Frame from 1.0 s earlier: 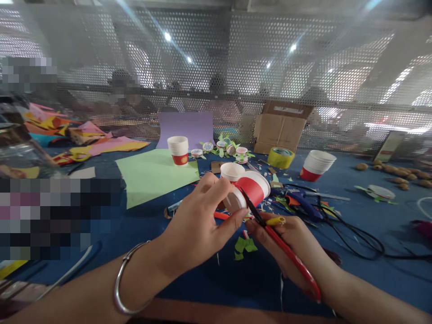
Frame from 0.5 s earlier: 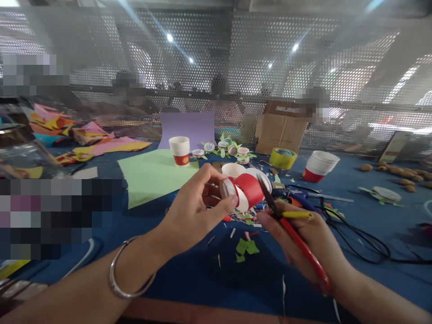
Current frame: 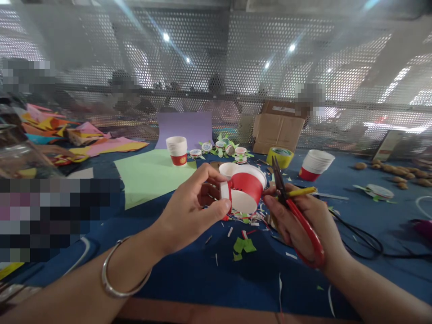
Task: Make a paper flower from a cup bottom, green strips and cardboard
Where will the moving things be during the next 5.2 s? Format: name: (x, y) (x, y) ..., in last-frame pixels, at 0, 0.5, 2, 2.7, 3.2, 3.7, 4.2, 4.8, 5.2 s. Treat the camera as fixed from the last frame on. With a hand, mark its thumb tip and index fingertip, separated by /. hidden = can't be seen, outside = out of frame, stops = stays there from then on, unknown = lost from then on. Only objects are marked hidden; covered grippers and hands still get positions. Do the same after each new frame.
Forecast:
scissors with red and yellow handles: (294, 209) (290, 205) (356, 130) (328, 154) (289, 190) (270, 211) (270, 212) (273, 213) (273, 214)
white paper cup bottom: (225, 196) (224, 196) (217, 189) (222, 191) (224, 184) (230, 186) (239, 196) (242, 199) (242, 202)
red and white paper cup body: (248, 189) (244, 202) (325, 142) (314, 160) stops
left hand: (231, 200)/(226, 186) (226, 200)/(224, 186) (238, 196)/(224, 186) (238, 201)/(231, 184) (218, 173)/(227, 167) (229, 194)/(227, 171) (240, 212)/(232, 183) (243, 209)/(234, 187) (240, 209)/(234, 191)
right hand: (262, 194)/(265, 197) (261, 198)/(272, 219) (336, 125)/(345, 148) (312, 138)/(329, 152) (261, 189)/(269, 192) (249, 219)/(253, 203) (251, 214)/(255, 199) (262, 208)/(268, 214) (262, 209)/(268, 217)

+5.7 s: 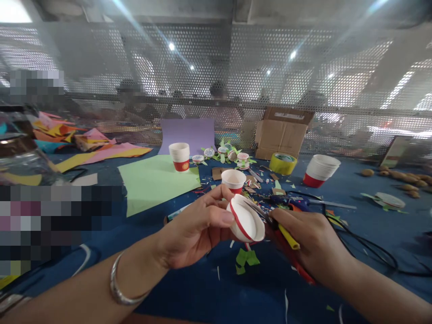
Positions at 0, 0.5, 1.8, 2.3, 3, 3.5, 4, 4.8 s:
white paper cup bottom: (246, 220) (240, 229) (241, 226) (241, 228) (240, 217) (243, 229) (242, 231) (246, 236)
left hand: (238, 219)/(234, 206) (240, 221)/(243, 212) (251, 243)/(245, 216) (241, 232)/(251, 220) (242, 219)/(246, 201) (245, 235)/(249, 219) (242, 234)/(246, 223) (249, 244)/(255, 222)
right hand: (270, 224)/(273, 232) (277, 229)/(269, 230) (280, 229)/(270, 230) (279, 231)/(276, 239) (271, 226)/(274, 232) (279, 232)/(274, 236) (283, 234)/(278, 240) (279, 234)/(275, 240)

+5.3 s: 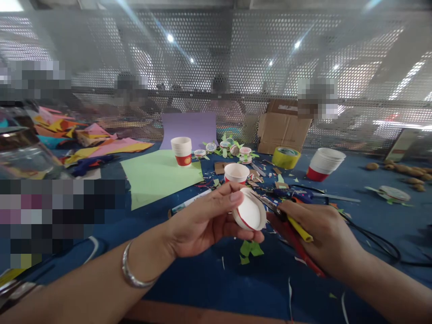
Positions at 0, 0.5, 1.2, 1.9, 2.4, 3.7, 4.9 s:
white paper cup bottom: (249, 211) (249, 214) (251, 218) (253, 221) (250, 220) (254, 221) (253, 217)
left hand: (244, 195)/(253, 196) (250, 218)/(250, 201) (250, 217)/(253, 205) (250, 214)/(258, 205) (243, 205)/(262, 209) (259, 236)/(259, 214) (261, 239)/(256, 208)

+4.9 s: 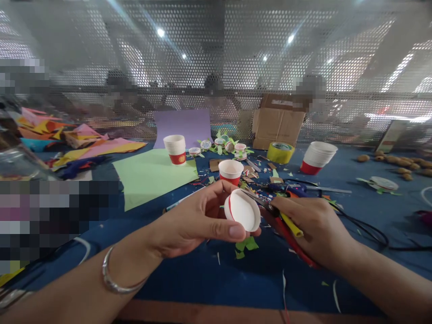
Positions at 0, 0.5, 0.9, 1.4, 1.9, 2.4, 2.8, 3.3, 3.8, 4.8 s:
left hand: (250, 234)/(247, 202) (247, 226)/(243, 208) (247, 227)/(250, 202) (241, 222)/(252, 211) (242, 210)/(252, 207) (247, 218)/(247, 197) (250, 226)/(249, 212) (244, 208)/(245, 198) (246, 216)/(254, 199) (240, 201)/(250, 211)

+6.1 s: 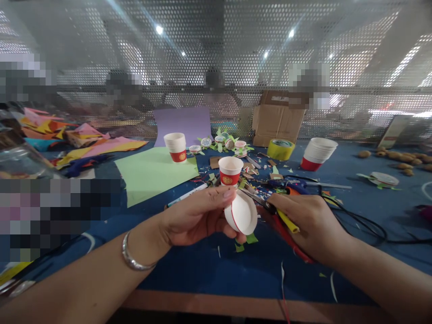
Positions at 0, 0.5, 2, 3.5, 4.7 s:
scissors with red and yellow handles: (276, 214) (275, 214) (272, 212) (286, 195) (282, 197)
white paper cup bottom: (242, 213) (239, 210) (239, 203) (225, 224) (225, 224)
red and white paper cup: (230, 172) (230, 172) (230, 172) (230, 172) (233, 162)
left hand: (238, 192)/(255, 207) (234, 188)/(249, 210) (235, 183)/(253, 204) (216, 179)/(213, 171) (224, 163)/(229, 168)
right hand: (277, 210)/(272, 214) (273, 210)/(270, 214) (261, 207)/(273, 219) (269, 190)/(278, 198) (258, 197)/(276, 205)

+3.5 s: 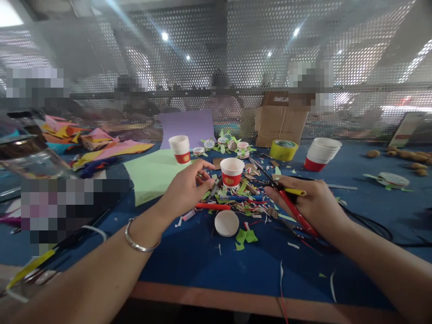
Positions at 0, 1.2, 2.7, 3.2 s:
scissors with red and yellow handles: (285, 195) (281, 196) (274, 205) (275, 204)
red and white paper cup: (232, 173) (233, 163) (238, 162) (239, 164)
left hand: (217, 180)/(214, 172) (225, 164)/(230, 169) (234, 169)/(230, 165) (238, 175)/(233, 166)
right hand: (269, 190)/(278, 198) (258, 196)/(275, 205) (254, 213)/(263, 218) (254, 212)/(262, 220)

